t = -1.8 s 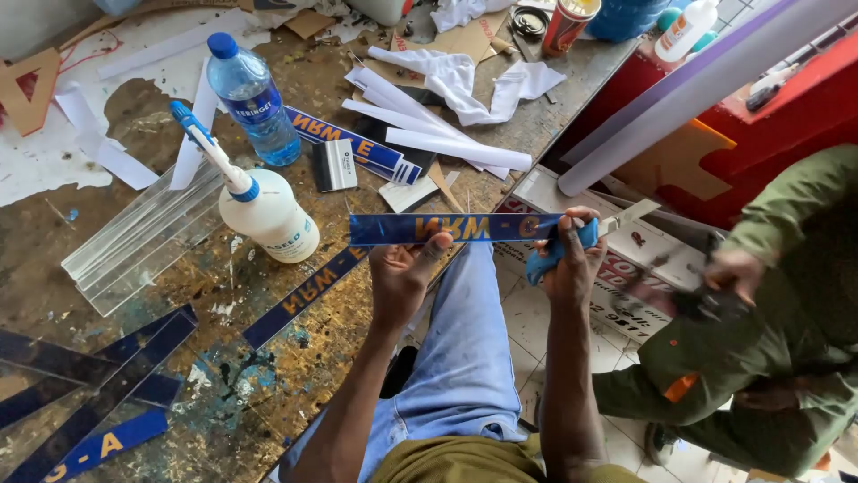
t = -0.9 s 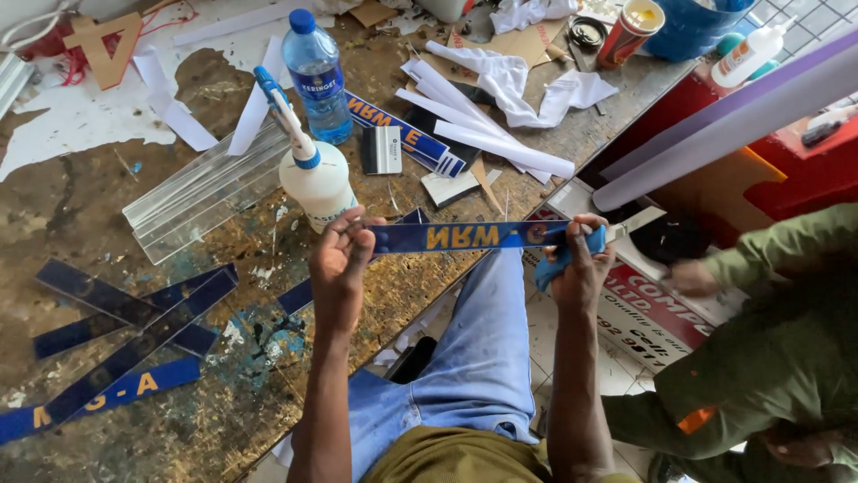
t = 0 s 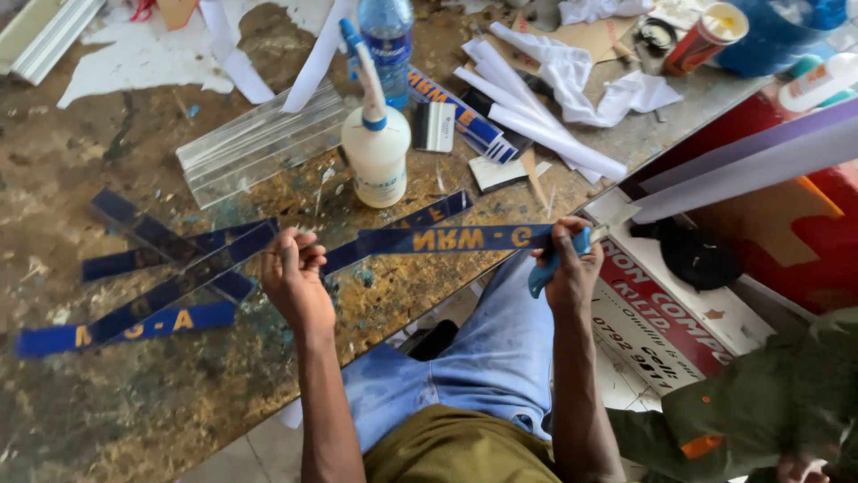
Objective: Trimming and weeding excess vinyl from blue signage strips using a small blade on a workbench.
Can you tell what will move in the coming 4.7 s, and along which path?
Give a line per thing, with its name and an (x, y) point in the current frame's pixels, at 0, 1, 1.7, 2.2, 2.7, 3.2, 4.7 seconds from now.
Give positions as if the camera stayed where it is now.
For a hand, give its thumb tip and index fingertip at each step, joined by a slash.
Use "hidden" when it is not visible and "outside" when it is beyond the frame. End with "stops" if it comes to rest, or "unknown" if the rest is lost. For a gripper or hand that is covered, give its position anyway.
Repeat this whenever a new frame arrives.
blue sign strip lettered NRW-G: (459, 239) (349, 278) (326, 294) (329, 299) (327, 297) (328, 302) (352, 302)
blue-handled utility knife: (579, 246) (461, 240) (434, 248) (432, 256) (435, 254) (433, 254) (442, 253)
left hand: (287, 240)/(294, 232) (249, 310)/(252, 297) (217, 331)/(226, 324) (221, 336)/(226, 330) (221, 338)/(227, 330) (221, 342)/(228, 336) (278, 310)/(278, 299)
right hand: (559, 226)/(561, 223) (434, 236)/(433, 227) (408, 249)/(404, 244) (405, 252)/(402, 254) (408, 245)/(405, 247) (410, 250)/(408, 252) (415, 255)/(410, 244)

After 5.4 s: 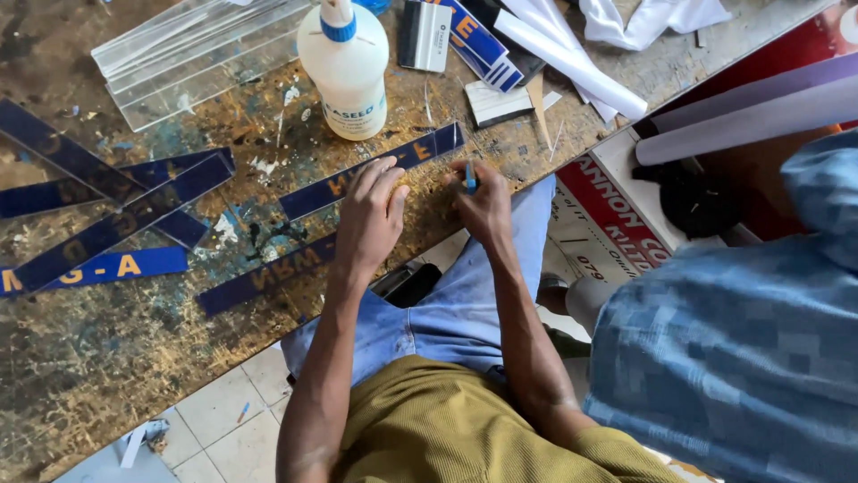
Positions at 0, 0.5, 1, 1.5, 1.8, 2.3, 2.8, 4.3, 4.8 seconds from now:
blue-handled utility knife: (469, 176) (451, 165) (451, 165) (453, 159) (451, 157) (464, 155) (535, 122) (453, 117) (459, 115)
left hand: (403, 183)/(402, 170) (409, 186)/(405, 172) (411, 183)/(407, 166) (414, 187)/(408, 168) (418, 189)/(410, 169) (421, 192)/(411, 165) (421, 191)/(413, 162) stops
right hand: (451, 176)/(455, 166) (431, 173)/(438, 164) (434, 167)/(446, 164) (437, 165)/(442, 165) (438, 164)/(443, 166) (437, 148)/(436, 147) (514, 105)/(511, 106) (434, 119)/(433, 111) (440, 111)/(440, 113)

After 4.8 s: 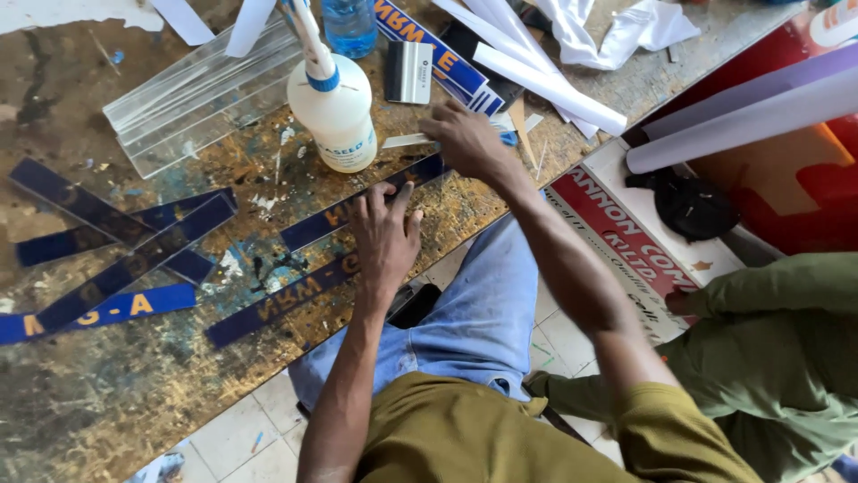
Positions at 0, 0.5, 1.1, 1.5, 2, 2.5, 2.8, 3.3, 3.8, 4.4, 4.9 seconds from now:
blue-handled utility knife: (445, 140) (473, 144) (467, 147) (466, 144) (479, 136) (468, 160) (467, 167) (469, 186) (463, 189) (456, 187) (415, 146)
left hand: (419, 214)/(409, 187) (424, 199)/(405, 161) (426, 192)/(405, 158) (426, 191)/(402, 147) (426, 190)/(377, 141) (400, 190)/(378, 142) (391, 190)/(397, 156) (357, 176)/(364, 164) (384, 178)/(380, 168) (406, 181)/(396, 172) (356, 187)/(363, 178)
right hand: (427, 137)/(427, 139) (473, 142)/(472, 146) (466, 150)/(468, 154) (467, 145)/(459, 147) (468, 140)/(474, 139) (457, 167)/(458, 164) (451, 174)/(451, 170) (449, 192)/(443, 179) (444, 190)/(441, 185) (426, 188)/(424, 186) (401, 159)/(397, 160)

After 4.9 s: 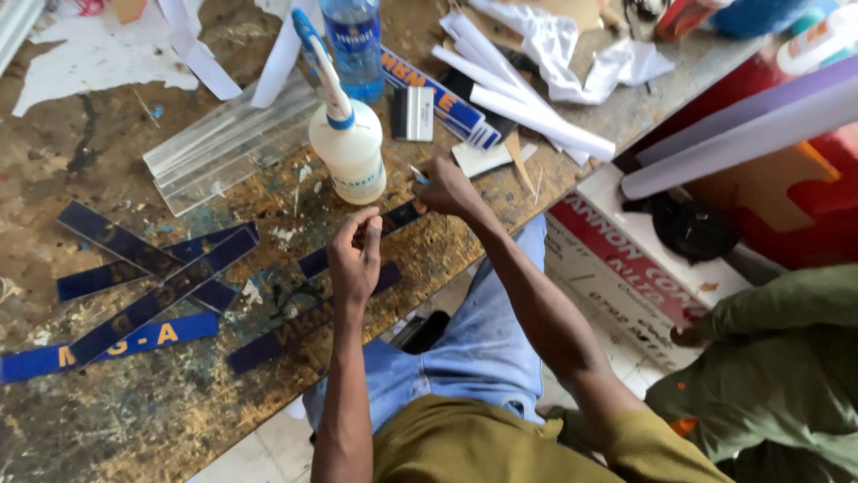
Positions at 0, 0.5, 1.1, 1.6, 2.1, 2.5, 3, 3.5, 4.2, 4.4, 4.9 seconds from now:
blue-handled utility knife: (424, 180) (433, 171) (436, 166) (436, 171) (434, 167) (458, 165) (462, 205) (457, 205) (553, 168) (550, 170) (483, 207)
left hand: (372, 216)/(378, 208) (364, 224)/(371, 212) (372, 227)/(379, 217) (377, 227)/(382, 219) (376, 229)/(382, 219) (381, 228)/(386, 219) (430, 224)/(427, 210) (427, 222)/(424, 212) (429, 223)/(425, 215) (428, 223)/(424, 217) (427, 212)/(429, 205)
right hand: (411, 192)/(408, 194) (420, 186)/(415, 184) (419, 174)/(412, 169) (418, 184)/(408, 183) (419, 183)/(415, 184) (442, 175)/(438, 173) (441, 213)/(448, 214) (446, 209)/(450, 214) (547, 179)/(552, 145) (543, 168)/(546, 143) (479, 227)/(477, 187)

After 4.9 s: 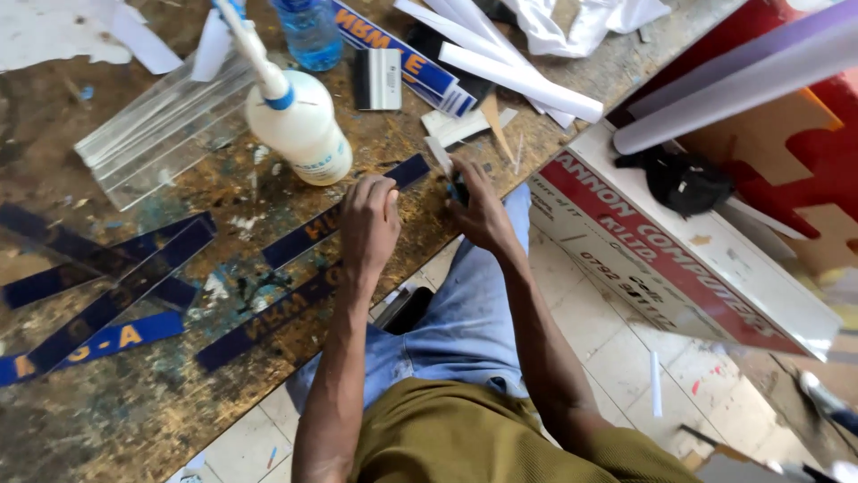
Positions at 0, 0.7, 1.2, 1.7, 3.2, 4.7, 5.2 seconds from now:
blue sign strip lettered NRW-F: (345, 212) (345, 212) (345, 212) (345, 212) (349, 213) (374, 209) (397, 256)
blue-handled utility knife: (454, 181) (462, 214) (457, 212) (456, 212) (446, 207) (426, 206) (435, 182)
left hand: (394, 190)/(395, 183) (409, 191)/(406, 178) (405, 192)/(404, 175) (403, 188)/(403, 175) (413, 170)/(403, 153) (363, 169)/(369, 204) (393, 193)/(409, 217)
right hand: (452, 203)/(447, 160) (461, 229)/(453, 200) (455, 228)/(450, 197) (453, 226)/(450, 195) (440, 220)/(441, 181) (418, 209)/(426, 177) (442, 171)/(417, 178)

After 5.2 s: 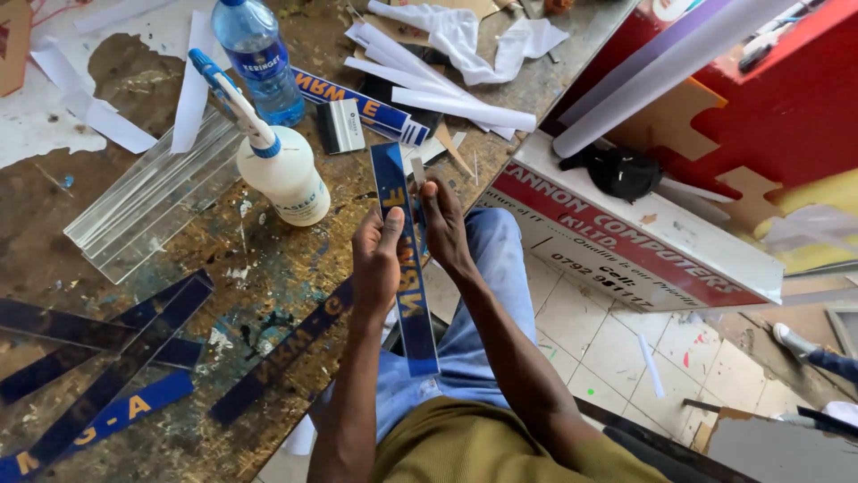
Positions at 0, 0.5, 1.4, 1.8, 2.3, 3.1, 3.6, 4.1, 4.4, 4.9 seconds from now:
blue sign strip lettered NRW-F: (405, 259) (423, 291) (433, 277) (437, 272) (440, 269) (450, 271) (452, 273) (457, 264) (450, 253) (434, 239)
blue-handled utility knife: (425, 195) (427, 210) (435, 204) (446, 200) (446, 200) (451, 207) (448, 200) (459, 201) hidden hidden
left hand: (394, 204)/(410, 223) (410, 221)/(422, 222) (427, 216)/(439, 220) (430, 219)/(436, 218) (434, 224)/(436, 223) (449, 208)/(459, 214) (455, 198)/(467, 201) (451, 199)/(463, 201) (443, 194)/(454, 197) (420, 184)/(431, 193)
right hand: (430, 183)/(409, 194) (425, 204)/(411, 208) (441, 200)/(431, 217) (453, 196)/(438, 211) (445, 202)/(432, 199) (455, 202)/(436, 201) (457, 195)/(441, 210) (461, 192)/(447, 215) (457, 196)/(443, 219) (450, 210)/(433, 224)

